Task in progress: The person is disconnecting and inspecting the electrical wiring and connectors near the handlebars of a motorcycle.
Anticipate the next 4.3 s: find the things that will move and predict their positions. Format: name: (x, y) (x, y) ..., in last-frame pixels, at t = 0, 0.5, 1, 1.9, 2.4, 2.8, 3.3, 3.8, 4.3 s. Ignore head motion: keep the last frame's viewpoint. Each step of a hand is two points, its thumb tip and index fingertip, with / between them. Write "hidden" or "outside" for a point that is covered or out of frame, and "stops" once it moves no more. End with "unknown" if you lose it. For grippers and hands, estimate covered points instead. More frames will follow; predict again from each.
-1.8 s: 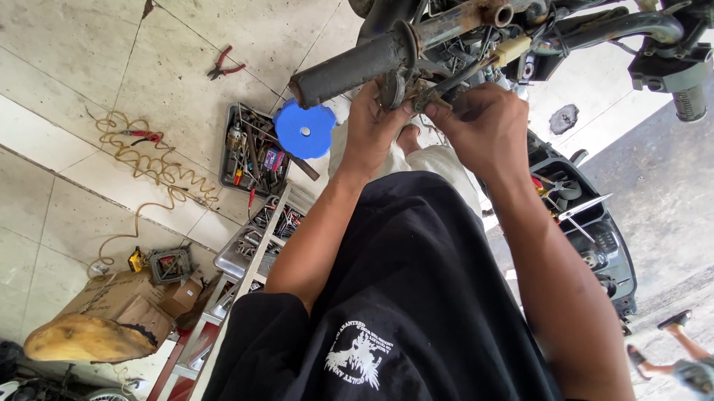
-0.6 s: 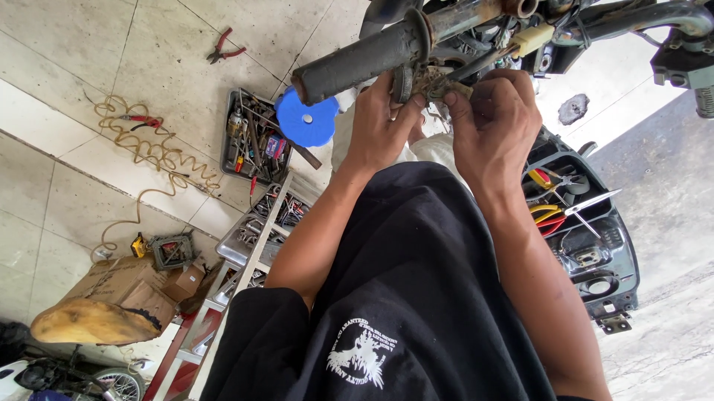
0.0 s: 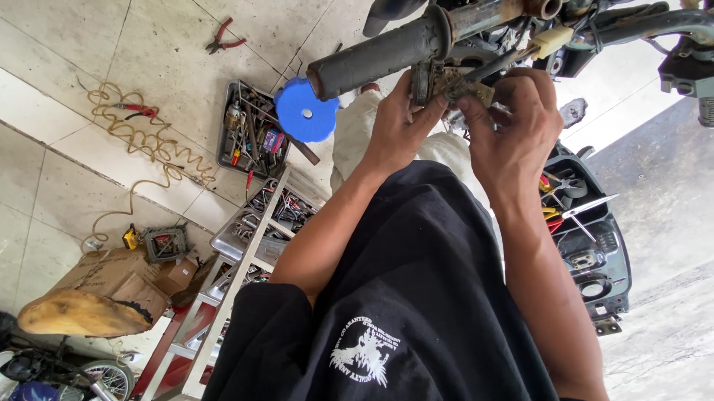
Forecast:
left hand: (445, 98)/(445, 76) (447, 107)/(435, 79) (447, 114)/(431, 79) (450, 106)/(445, 80) (447, 104)/(441, 69) (458, 122)/(446, 85) (459, 117)/(447, 89) (443, 107)/(443, 79) (432, 100)/(426, 80)
right hand: (458, 91)/(492, 94) (457, 93)/(488, 106) (454, 89)/(484, 103) (461, 95)/(493, 115) (463, 97)/(496, 113) (468, 104)/(498, 124) (469, 103)/(497, 123) (460, 102)/(491, 120) (466, 93)/(476, 99)

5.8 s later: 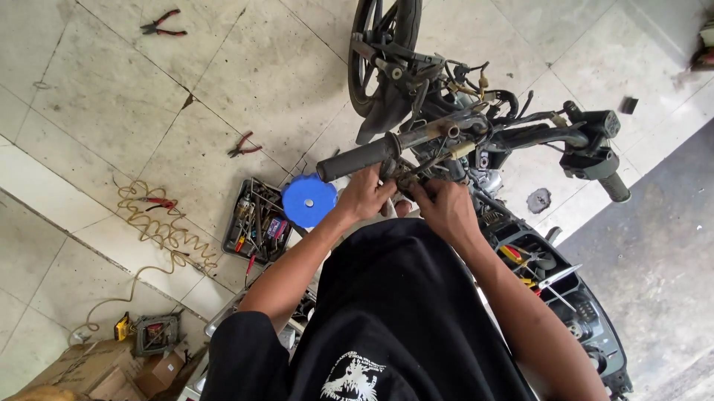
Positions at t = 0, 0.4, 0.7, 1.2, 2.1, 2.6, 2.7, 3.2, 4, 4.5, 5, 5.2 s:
black handlebar switch housing: (406, 179) (408, 178) (411, 182) (418, 196) (417, 197) (451, 199) (457, 193) (458, 144) (439, 167) (454, 182) (466, 217) (460, 202)
left hand: (391, 174)/(392, 152) (397, 180)/(392, 164) (401, 183)/(396, 174) (406, 182)/(404, 184) (419, 177)/(425, 189) (421, 209)/(440, 183) (429, 213)/(442, 174) (442, 171)/(443, 140) (423, 184)/(397, 186) (443, 198)/(425, 173) (443, 212)/(447, 193) (449, 200)/(445, 185)
right hand: (413, 187)/(423, 204) (418, 190)/(429, 204) (405, 198)/(423, 193) (420, 219)/(425, 191) (430, 223)/(424, 209) (446, 222)/(450, 177) (457, 218)/(453, 174) (474, 154)/(474, 112) (455, 151)/(438, 132) (476, 172)/(458, 145) (479, 227)/(481, 209) (472, 221)/(468, 208)

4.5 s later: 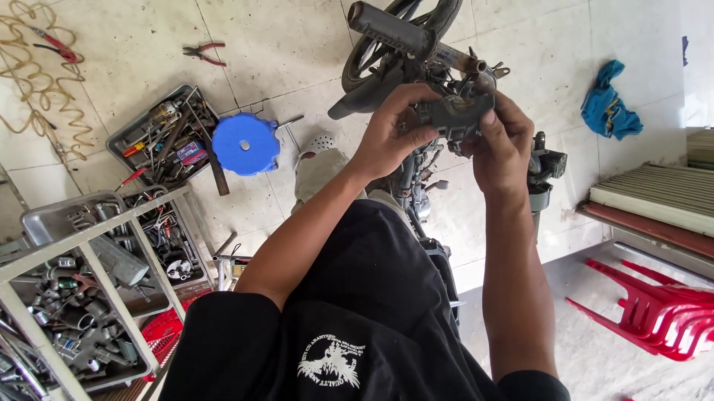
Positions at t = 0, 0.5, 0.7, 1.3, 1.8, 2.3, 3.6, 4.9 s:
black handlebar switch housing: (455, 116) (432, 177) (431, 164) (432, 157) (426, 148) (429, 148) (427, 152) (416, 146)
left hand: (438, 128)/(435, 95) (417, 159)/(420, 155) (418, 162)/(417, 151) (422, 161)/(421, 131) (411, 158)/(411, 124) (418, 164)/(428, 131) (411, 118)/(429, 135) (404, 115)/(422, 121)
right hand: (486, 107)/(474, 87) (439, 190)/(451, 171) (436, 181)/(443, 162) (450, 160)/(457, 167) (440, 150)/(446, 158) (444, 150)/(452, 158) (420, 157)/(445, 166) (425, 151)/(426, 166)

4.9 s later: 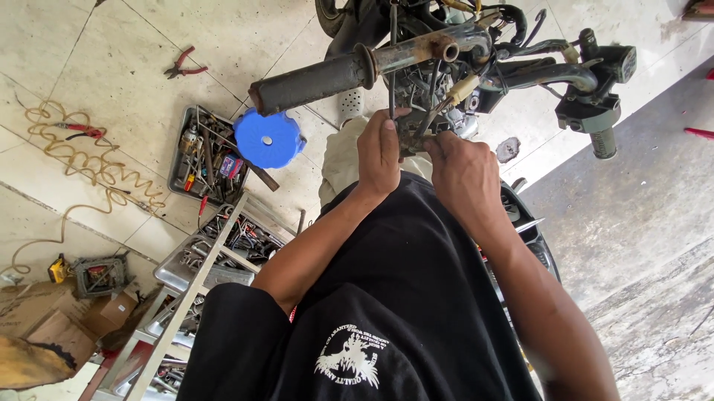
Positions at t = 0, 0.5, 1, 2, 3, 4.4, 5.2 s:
black handlebar switch housing: (415, 144) (418, 138) (420, 138) (422, 138) (428, 135) (414, 163) (438, 124)
left hand: (385, 121)/(411, 109) (403, 111)/(406, 107) (391, 109)/(401, 124) (386, 109)/(410, 117) (402, 102)/(404, 98) (403, 186)/(391, 130) (422, 166)/(411, 118)
right hand: (428, 143)/(436, 156) (420, 142)/(434, 154) (421, 144)/(435, 158) (406, 136)/(410, 119) (413, 130)/(418, 117) (441, 138)/(440, 127) (460, 139)/(444, 109)

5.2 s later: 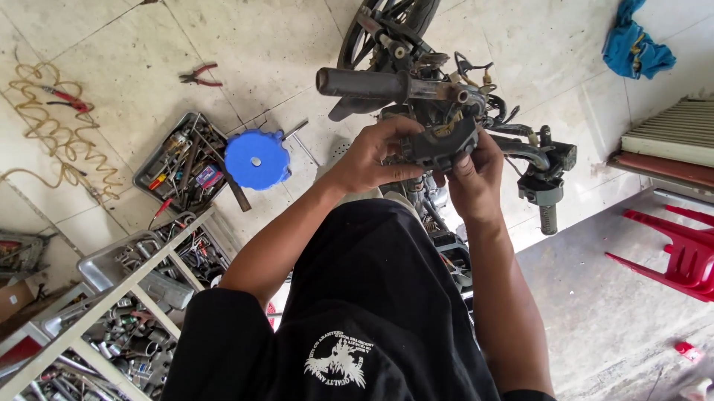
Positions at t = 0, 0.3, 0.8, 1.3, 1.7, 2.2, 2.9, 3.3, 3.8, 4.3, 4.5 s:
black handlebar switch housing: (442, 144) (432, 135) (429, 144) (432, 144) (458, 160) (419, 150) (408, 146) (401, 143) (396, 127) stops
yellow-handled pliers: hidden hidden hidden hidden (458, 271) (464, 278) (473, 291) (484, 275) (447, 250) (429, 187) (437, 182)
left hand: (422, 176)/(422, 136) (418, 167)/(415, 130) (421, 178)/(428, 125) (444, 161)/(426, 129) (464, 172)/(451, 140) (431, 169)/(400, 140) (412, 161)/(397, 146) (405, 150)/(402, 133) (395, 124)/(388, 128) (403, 121)/(390, 130) (402, 122)/(386, 132)
right hand: (459, 154)/(447, 137) (454, 140)/(442, 132) (440, 153)/(440, 128) (520, 248)/(524, 232) (469, 335)/(470, 333) (441, 265)/(442, 256) (477, 292)/(474, 286) (481, 292)/(490, 273) (441, 274)/(426, 250) (425, 205)/(442, 208) (438, 198)/(452, 205)

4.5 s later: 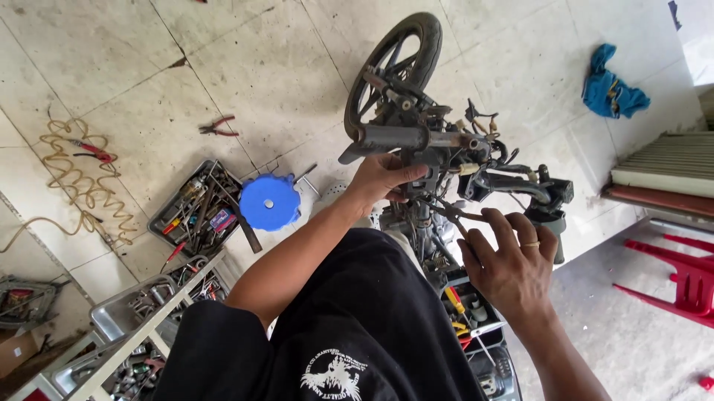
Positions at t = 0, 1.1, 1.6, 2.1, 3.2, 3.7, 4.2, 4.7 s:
black handlebar switch housing: (423, 170) (429, 172) (429, 176) (423, 173) (419, 173) (419, 171) (448, 215) (437, 216)
yellow-handled pliers: (459, 217) (461, 213) (459, 217) (467, 211) (454, 207) (455, 205) (512, 205) (478, 208)
left hand: (424, 167)/(408, 175) (428, 176)/(407, 178) (428, 175)/(409, 181) (420, 176)/(414, 171) (412, 173)/(399, 166) (414, 172)/(404, 170) (435, 226)/(438, 221) (419, 229)/(414, 207)
right hand: (463, 231)/(476, 237) (481, 228)/(489, 232) (486, 230)/(489, 234) (482, 224)/(494, 231) (477, 222)/(477, 216) (474, 220)/(476, 212) (488, 223)/(488, 215) (443, 218)/(458, 211)

